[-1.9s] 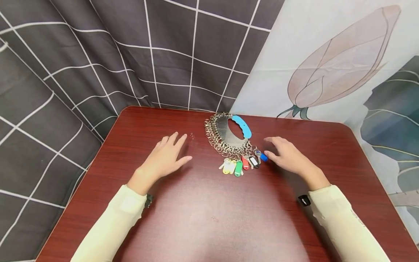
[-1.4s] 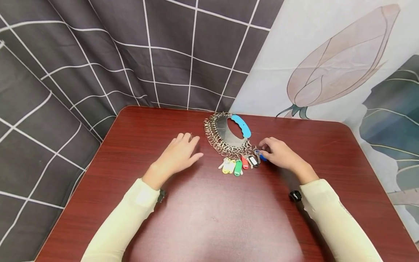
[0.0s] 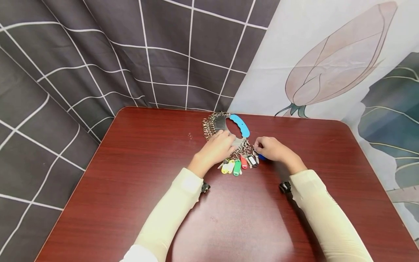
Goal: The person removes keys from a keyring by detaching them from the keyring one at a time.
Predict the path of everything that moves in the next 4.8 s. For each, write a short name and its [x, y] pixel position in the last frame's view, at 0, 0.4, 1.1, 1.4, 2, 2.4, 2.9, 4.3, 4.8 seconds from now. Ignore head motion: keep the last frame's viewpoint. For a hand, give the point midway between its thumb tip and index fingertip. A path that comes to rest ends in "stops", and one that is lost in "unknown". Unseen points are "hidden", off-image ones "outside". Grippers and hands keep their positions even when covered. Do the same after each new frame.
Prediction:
left hand: [238, 144] [244, 143] [251, 147] [253, 149] [252, 146] [254, 144] [251, 147] stops

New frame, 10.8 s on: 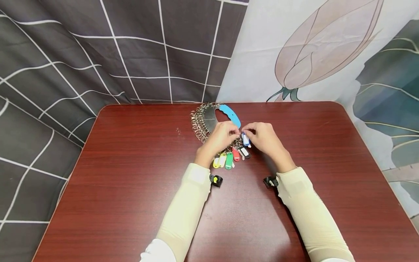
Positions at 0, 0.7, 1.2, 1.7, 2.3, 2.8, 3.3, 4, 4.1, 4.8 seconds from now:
key with blue tag: [245, 140] [244, 140] [246, 139] [244, 140] [246, 140] [244, 140] [244, 141] [249, 130] [253, 129] [264, 125]
right hand: [246, 131] [245, 131] [247, 129] [245, 130] [247, 131] [246, 132] [247, 132] [258, 123] [260, 121] [271, 118]

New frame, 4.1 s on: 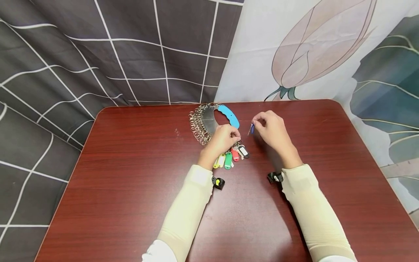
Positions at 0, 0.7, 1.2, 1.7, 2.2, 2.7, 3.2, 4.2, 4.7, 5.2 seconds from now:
key with blue tag: [251, 129] [262, 124] [271, 117] [286, 109] [289, 110] [280, 111] [274, 110] [279, 110] stops
left hand: [243, 138] [239, 131] [225, 127] [212, 132] [212, 136] [213, 142] [214, 144] [219, 141] [224, 140] [228, 140]
right hand: [258, 121] [269, 117] [280, 107] [293, 100] [295, 103] [283, 104] [279, 105] [248, 128] [244, 143] [247, 146]

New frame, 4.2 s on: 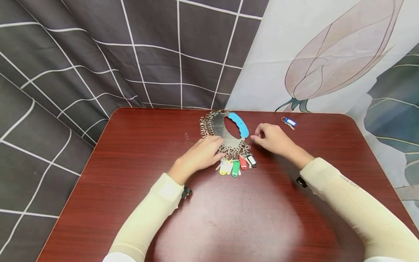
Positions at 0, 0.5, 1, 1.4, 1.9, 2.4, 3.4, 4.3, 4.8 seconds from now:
key with black tag: [251, 160] [251, 160] [252, 160] [252, 161] [250, 158] [248, 154] [246, 152] stops
left hand: [228, 148] [233, 148] [237, 148] [239, 149] [240, 151] [243, 150] stops
right hand: [258, 137] [253, 152] [256, 155] [258, 154] [256, 150] [253, 146] [249, 144] stops

